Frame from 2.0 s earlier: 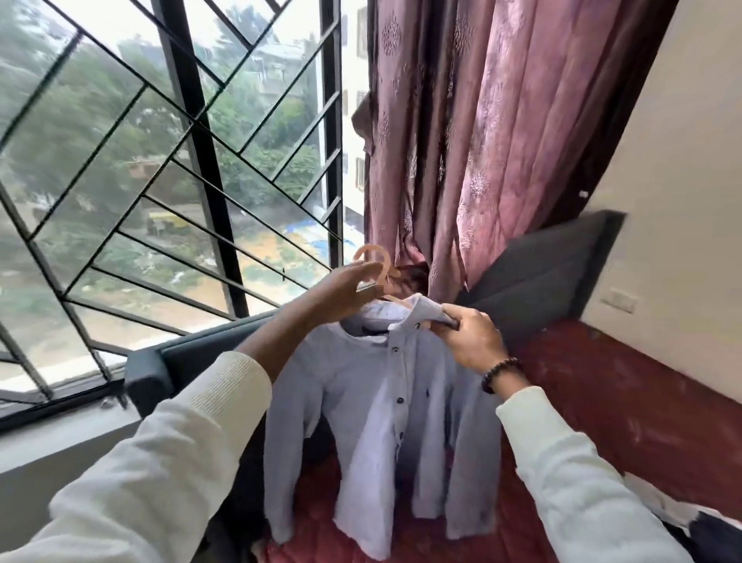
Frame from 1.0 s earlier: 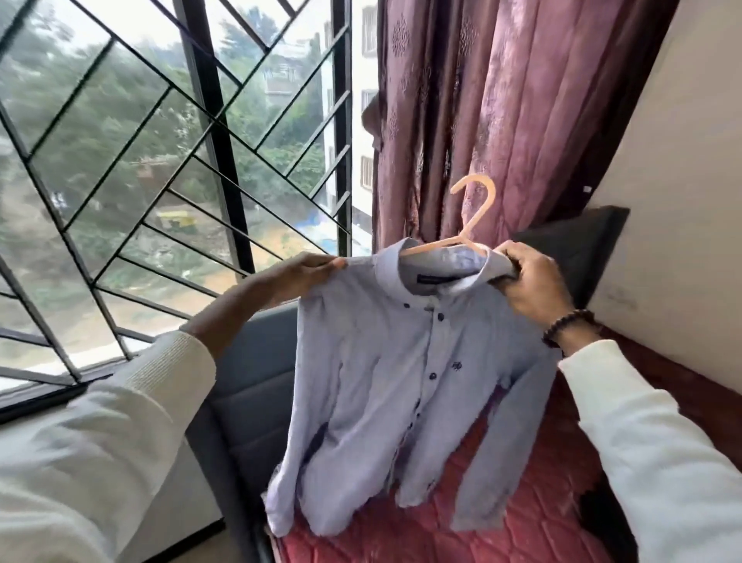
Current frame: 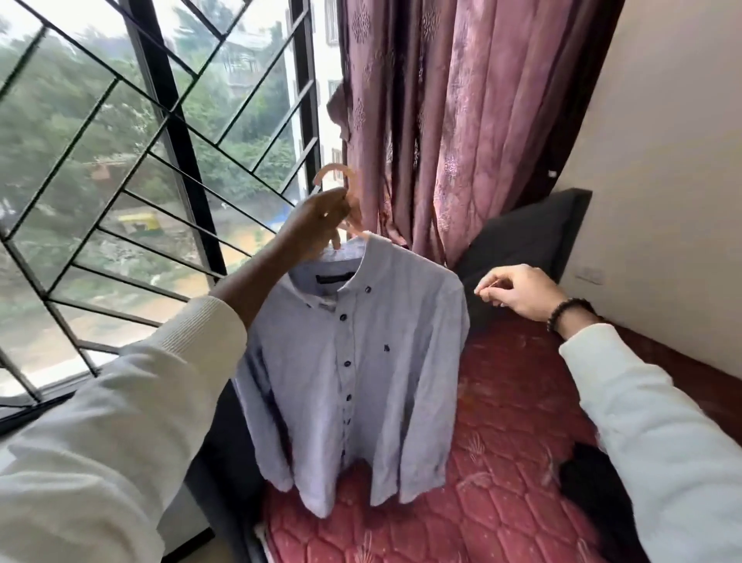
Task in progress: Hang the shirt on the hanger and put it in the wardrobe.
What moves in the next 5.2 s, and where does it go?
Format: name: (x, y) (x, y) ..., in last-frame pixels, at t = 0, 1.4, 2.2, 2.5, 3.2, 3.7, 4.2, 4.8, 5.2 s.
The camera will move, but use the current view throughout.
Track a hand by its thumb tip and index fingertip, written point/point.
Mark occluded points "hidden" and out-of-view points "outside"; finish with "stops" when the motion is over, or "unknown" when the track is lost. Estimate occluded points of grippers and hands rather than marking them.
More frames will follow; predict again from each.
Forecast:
light blue button-up shirt: (354, 366) (382, 387) (417, 393) (393, 387) outside hidden hidden hidden hidden
peach plastic hanger: (345, 215) (411, 247) (439, 247) (414, 238) hidden hidden hidden hidden hidden
left hand: (344, 205)/(348, 221) (402, 257)/(402, 240) (336, 300)/(332, 284) (325, 271)/(307, 286) unknown
right hand: (486, 296)/(481, 297) (417, 262)/(424, 272) (446, 262)/(443, 271) (419, 249)/(417, 249) outside unknown

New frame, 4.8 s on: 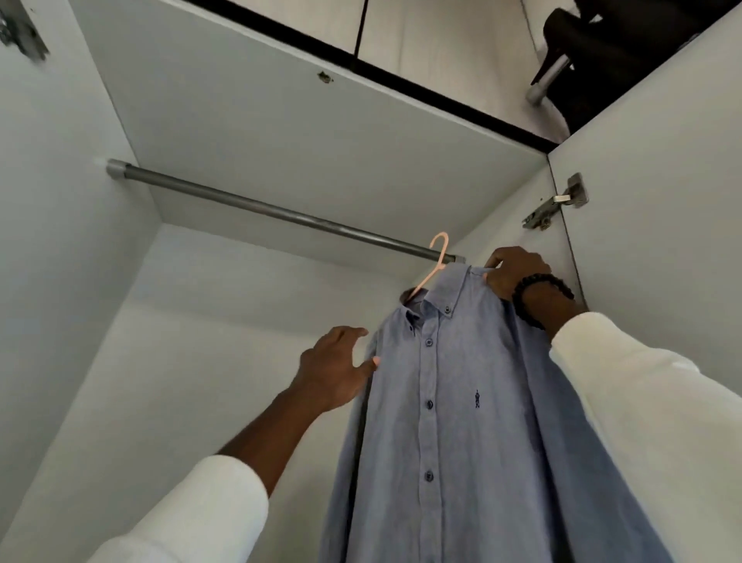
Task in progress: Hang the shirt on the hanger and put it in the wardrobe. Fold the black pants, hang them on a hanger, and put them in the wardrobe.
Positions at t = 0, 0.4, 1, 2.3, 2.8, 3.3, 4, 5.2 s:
light blue button-up shirt: (458, 424) (444, 383) (476, 415) hidden hidden hidden hidden hidden
peach plastic hanger: (439, 266) (430, 259) (441, 285) hidden hidden hidden hidden hidden
left hand: (377, 356)/(365, 326) (428, 329)/(416, 302) (434, 359)/(422, 334) unknown
right hand: (487, 269)/(485, 270) (471, 262)/(478, 262) (478, 290)/(483, 281) unknown

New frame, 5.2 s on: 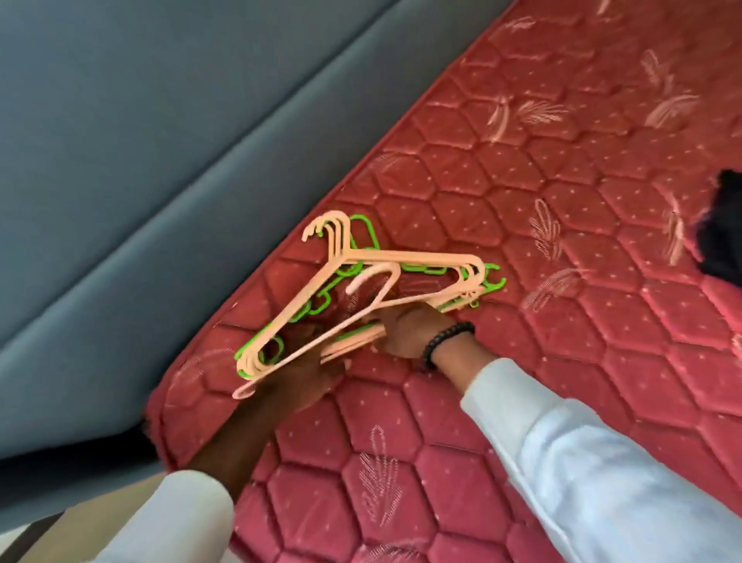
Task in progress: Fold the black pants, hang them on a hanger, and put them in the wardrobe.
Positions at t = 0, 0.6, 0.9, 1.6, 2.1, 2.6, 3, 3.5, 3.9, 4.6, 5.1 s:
bunch of peach and green hangers: (359, 293) (352, 299) (342, 299) (406, 311) stops
black pants: outside outside outside outside outside outside outside outside outside outside (552, 506)
left hand: (344, 363)/(336, 334) (344, 333)/(345, 317) (407, 299)/(393, 266) (694, 335)/(687, 290) outside outside outside outside outside outside outside
right hand: (372, 339)/(360, 316) (387, 318)/(382, 302) (412, 287)/(410, 243) (715, 310)/(727, 256) outside outside outside outside outside outside outside

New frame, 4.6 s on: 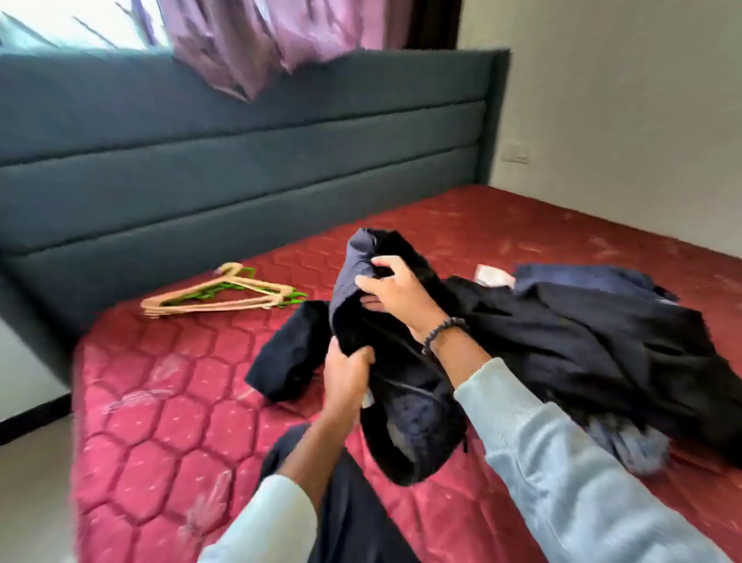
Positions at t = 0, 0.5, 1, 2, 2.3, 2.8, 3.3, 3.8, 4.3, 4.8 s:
black pants: (400, 360) (256, 401) (272, 402) (200, 368) (71, 204) outside outside outside outside outside
left hand: (373, 358)/(367, 340) (75, 432)/(84, 430) (116, 433)/(118, 388) outside/(2, 332) outside outside outside outside outside outside
right hand: (355, 286)/(367, 270) (196, 390)/(199, 359) (178, 378)/(178, 338) (124, 272)/(138, 248) outside/(49, 7) outside outside outside outside outside

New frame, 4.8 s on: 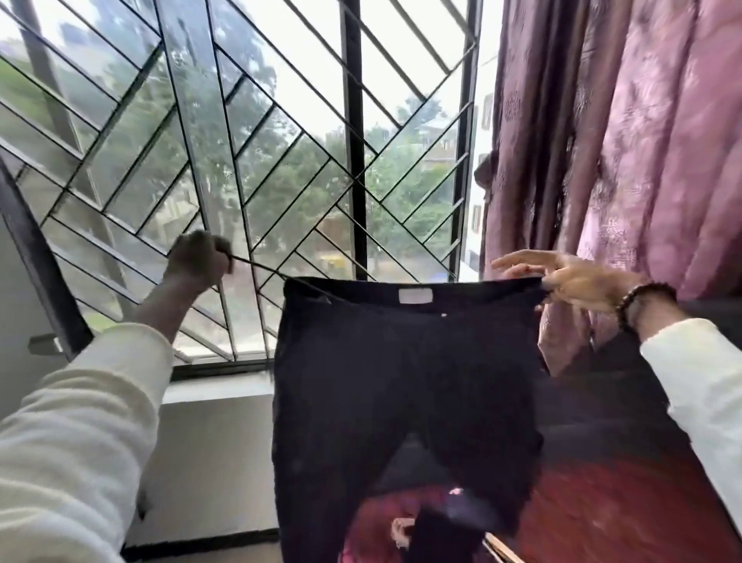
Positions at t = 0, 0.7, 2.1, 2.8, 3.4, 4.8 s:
black pants: (406, 389) (465, 433) (418, 394) (399, 349) (414, 351) (449, 400)
left hand: (225, 264)/(238, 271) (432, 418)/(429, 390) (406, 271)/(393, 279) (374, 228)/(385, 189) (401, 232)/(362, 166) (479, 252)/(447, 245)
right hand: (540, 298)/(499, 271) (495, 283)/(472, 267) (438, 269)/(447, 267) (404, 233)/(416, 180) (381, 214)/(423, 196) (517, 346)/(516, 386)

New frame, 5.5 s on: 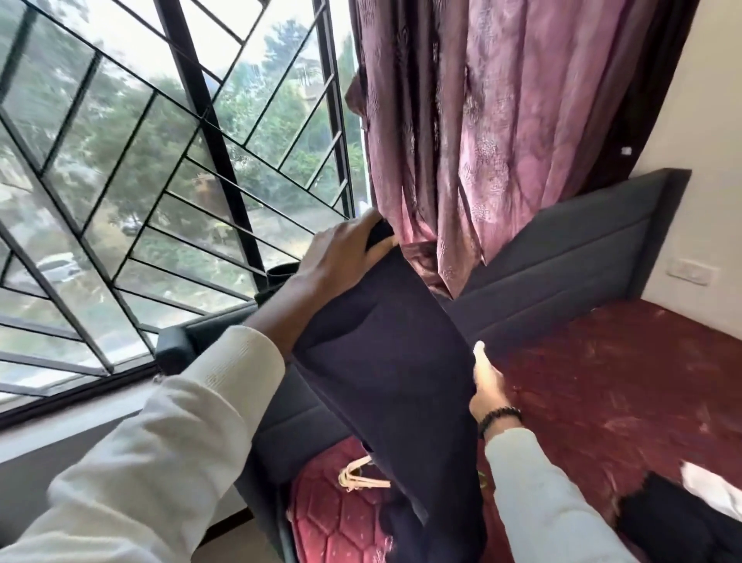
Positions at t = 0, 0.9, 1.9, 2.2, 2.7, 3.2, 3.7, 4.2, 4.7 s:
black pants: (400, 389) (375, 390) (337, 325) (315, 340) (356, 384) (420, 470) (454, 535) (462, 554) outside
left hand: (398, 236)/(375, 226) (401, 234)/(384, 217) (294, 223)/(285, 205) (304, 222)/(284, 183) (321, 402)/(321, 385) (362, 519)/(360, 510) (384, 556)/(371, 547) outside outside
right hand: (474, 340)/(463, 362) (407, 303)/(430, 266) (305, 167)/(294, 84) (252, 199)/(287, 190) (314, 240)/(335, 223) (446, 348)/(463, 347) (519, 439)/(536, 448) (540, 454)/(559, 461) (564, 471)/(585, 475)

